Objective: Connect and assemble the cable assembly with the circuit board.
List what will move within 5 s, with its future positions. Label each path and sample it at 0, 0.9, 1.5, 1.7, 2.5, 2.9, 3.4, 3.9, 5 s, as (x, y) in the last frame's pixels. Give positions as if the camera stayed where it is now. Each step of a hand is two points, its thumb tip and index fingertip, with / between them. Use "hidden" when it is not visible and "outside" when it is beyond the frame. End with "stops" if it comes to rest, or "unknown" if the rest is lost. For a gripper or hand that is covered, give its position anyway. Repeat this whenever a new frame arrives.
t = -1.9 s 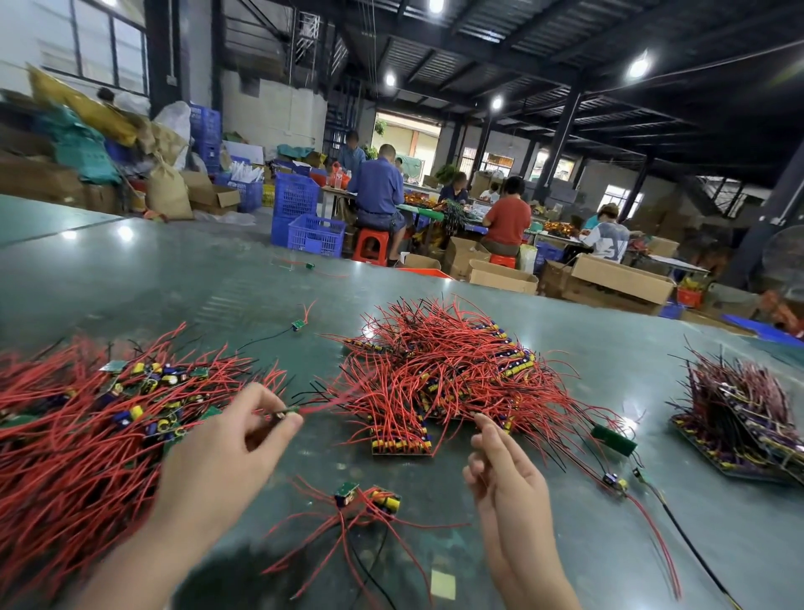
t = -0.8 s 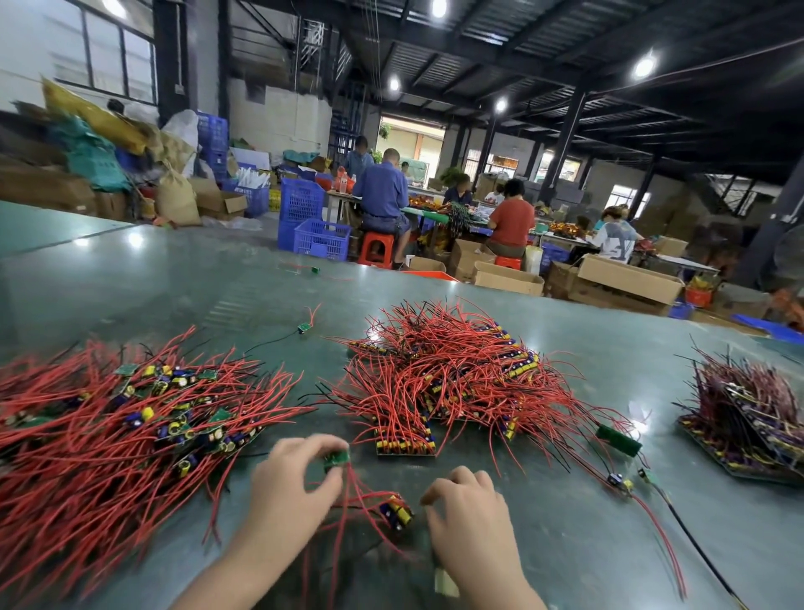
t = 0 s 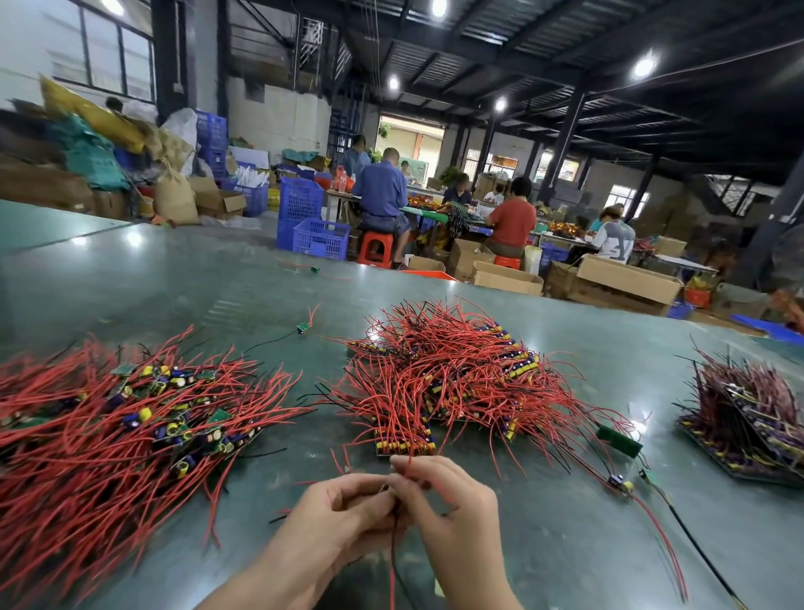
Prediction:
small circuit board with red and black wires: (388, 493) (393, 524) (389, 523) (389, 522) (349, 468) (351, 449) (401, 482) (403, 507) (350, 483)
left hand: (405, 513)/(409, 500) (404, 499)/(405, 551) (411, 509)/(388, 569) (413, 507)/(381, 566) (350, 473)/(358, 456) (366, 476)/(363, 442) (394, 490)/(406, 454) (396, 497)/(403, 501) (381, 476)/(364, 490)
right hand: (392, 478)/(388, 467) (389, 480)/(379, 480) (464, 445)/(448, 434) (480, 443)/(461, 438) (466, 442)/(449, 434) (438, 440)/(413, 479) (409, 464)/(403, 474) (396, 468)/(397, 487) (449, 450)/(427, 461)

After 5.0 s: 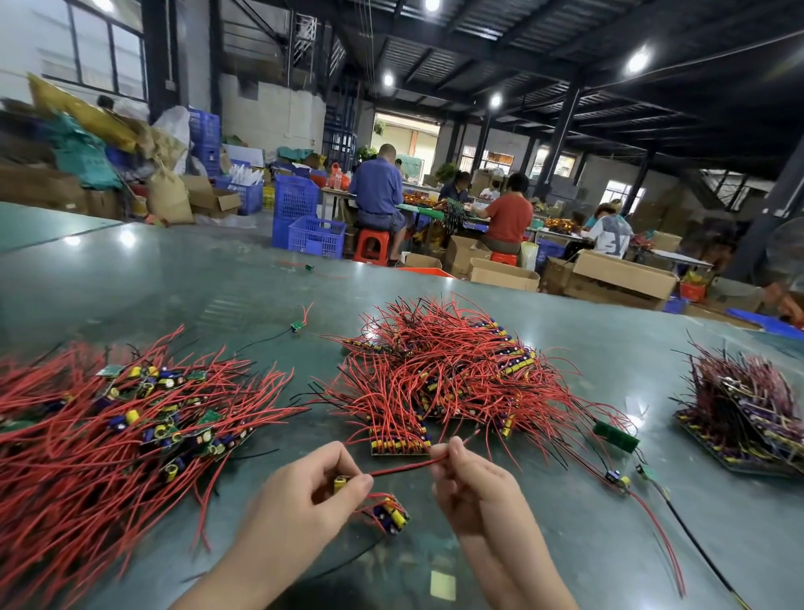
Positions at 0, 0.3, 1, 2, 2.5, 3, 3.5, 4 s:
small circuit board with red and black wires: (342, 484) (325, 481) (337, 490) (303, 474) hidden hidden hidden hidden
small circuit board with red and black wires: (397, 519) (397, 519) (397, 519) (397, 519) (397, 519) (396, 476) (385, 486) (380, 486)
small circuit board with red and black wires: (384, 511) (384, 511) (384, 511) (384, 511) (384, 511) (382, 472) (370, 486) (364, 488)
left hand: (374, 476)/(356, 490) (361, 465)/(339, 489) (374, 495)/(354, 506) (339, 464)/(311, 487) (233, 468)/(224, 395) (378, 493)/(381, 464) (369, 497)/(377, 467) (370, 512)/(379, 473)
right hand: (443, 449)/(420, 460) (443, 443)/(422, 454) (477, 437)/(464, 424) (466, 437)/(449, 429) (396, 485)/(393, 461) (380, 490)/(389, 453) (370, 503)/(377, 464) (364, 502)/(368, 476)

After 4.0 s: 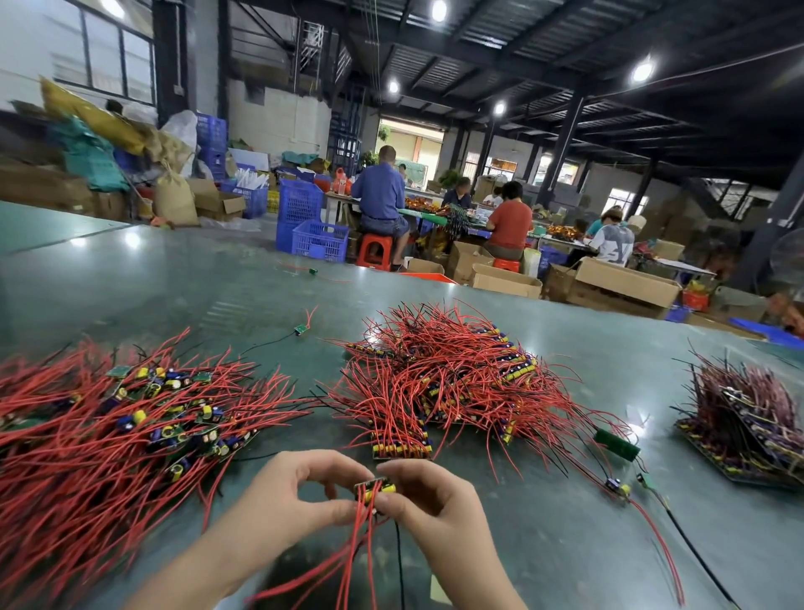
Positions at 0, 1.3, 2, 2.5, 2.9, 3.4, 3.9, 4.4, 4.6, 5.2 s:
small circuit board with red and black wires: (383, 489) (424, 447) (407, 479) (402, 486) (384, 495) (390, 503) (374, 534) (370, 502) (364, 515) (359, 515)
small circuit board with red and black wires: (367, 491) (327, 511) (327, 511) (327, 511) (327, 511) (327, 511) (327, 511) hidden hidden hidden
left hand: (373, 514)/(382, 476) (301, 471)/(350, 443) (400, 521)/(386, 481) (392, 518)/(413, 503) (388, 543)/(410, 527) (398, 508)/(388, 514) (377, 498)/(387, 530) (371, 479)/(377, 506) (380, 492)/(375, 532) (384, 486)/(344, 538)
right hand: (367, 505)/(371, 479) (412, 463)/(416, 424) (394, 472)/(388, 447) (395, 475)/(384, 460) (391, 473)/(386, 457) (396, 479)/(387, 465) (406, 470)/(397, 466) (387, 481)/(387, 468) (396, 478)/(387, 477) (413, 474)/(411, 447)

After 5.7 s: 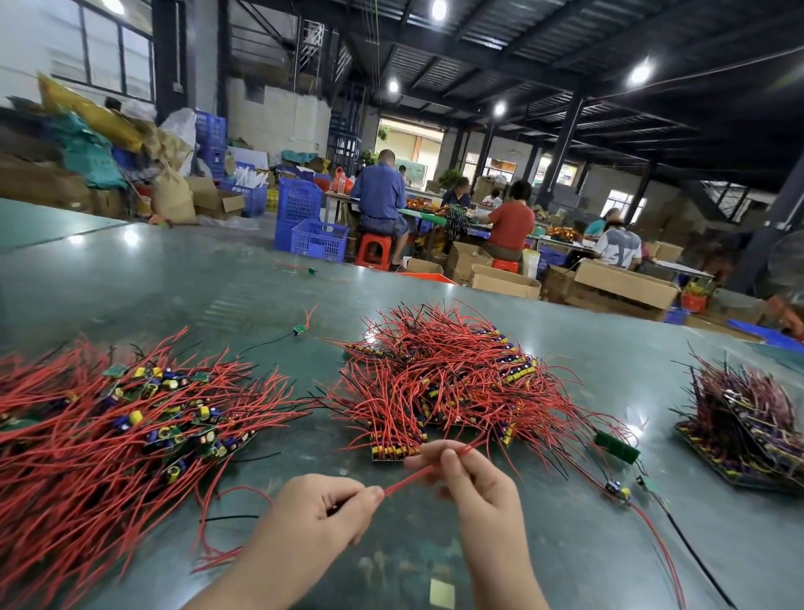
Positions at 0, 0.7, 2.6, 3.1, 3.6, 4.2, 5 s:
small circuit board with red and black wires: (339, 507) (343, 507) hidden hidden hidden (395, 505) (402, 517)
right hand: (437, 453)/(418, 456) (472, 440)/(459, 432) unknown

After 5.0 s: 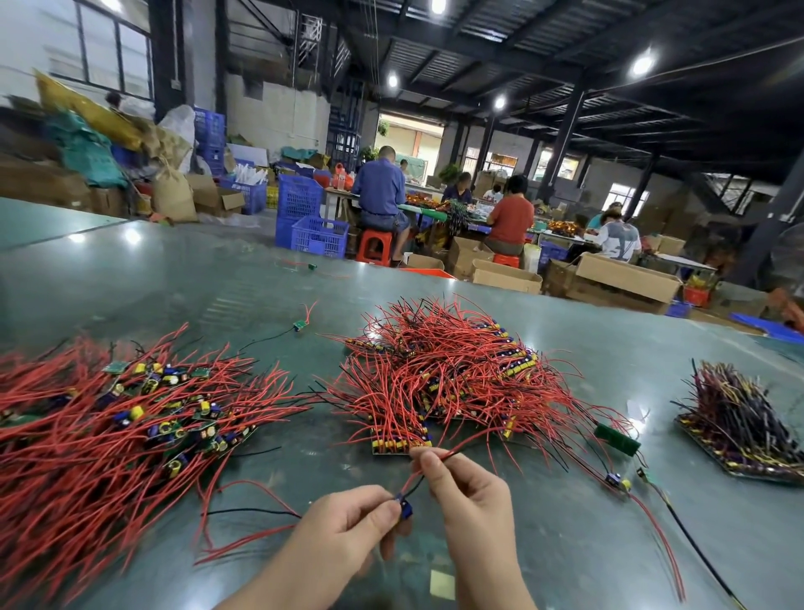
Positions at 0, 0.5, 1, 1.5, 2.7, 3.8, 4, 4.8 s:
small circuit board with red and black wires: (402, 508) (375, 501) (355, 501) (344, 510) (338, 489) (301, 472) hidden hidden
small circuit board with red and black wires: hidden hidden hidden hidden hidden (332, 515) (332, 515) (384, 495)
left hand: (395, 496)/(410, 530) (372, 500)/(396, 492) (379, 503)/(376, 483) (376, 505)/(356, 514) (361, 470)/(336, 494) (333, 446)/(304, 480) (229, 403)/(251, 399) (340, 472)/(371, 493)
right hand: (417, 454)/(405, 458) (467, 434)/(445, 427) (445, 435)/(424, 436) (444, 437)/(425, 439) (458, 435)/(433, 450) (430, 451)/(407, 447) (363, 489)/(359, 460) (391, 473)/(369, 472)

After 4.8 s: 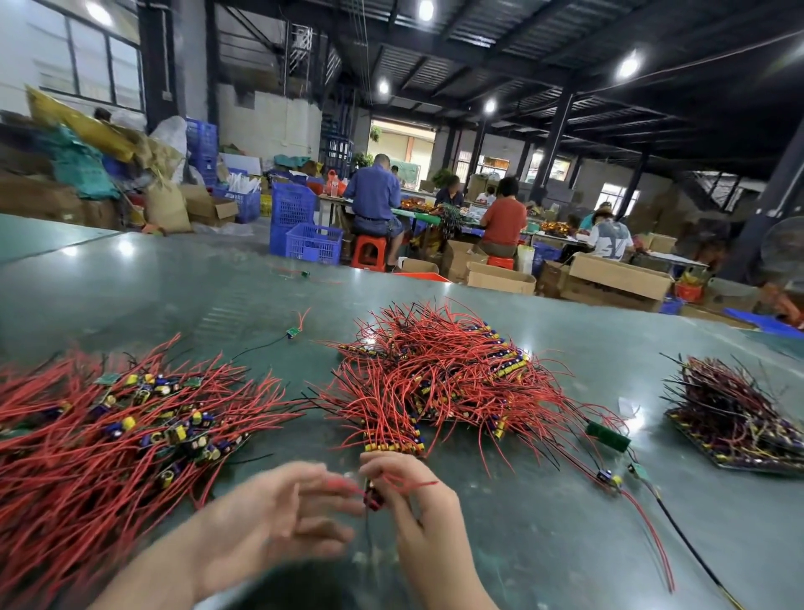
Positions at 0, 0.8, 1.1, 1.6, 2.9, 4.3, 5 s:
small circuit board with red and black wires: (373, 497) (376, 520) (367, 519) (361, 528) (351, 535) (328, 472) (387, 473)
left hand: (330, 476)/(361, 496) (370, 560)/(392, 532) (376, 495)/(378, 523) (379, 501)/(364, 557) (379, 507)/(349, 545) (335, 459)/(340, 450) (367, 502)/(397, 465)
right hand: (381, 476)/(359, 475) (364, 478)/(352, 486) (374, 482)/(364, 484) (438, 448)/(426, 442) (453, 444)/(441, 445) (402, 460)/(384, 462) (392, 468)/(378, 443)

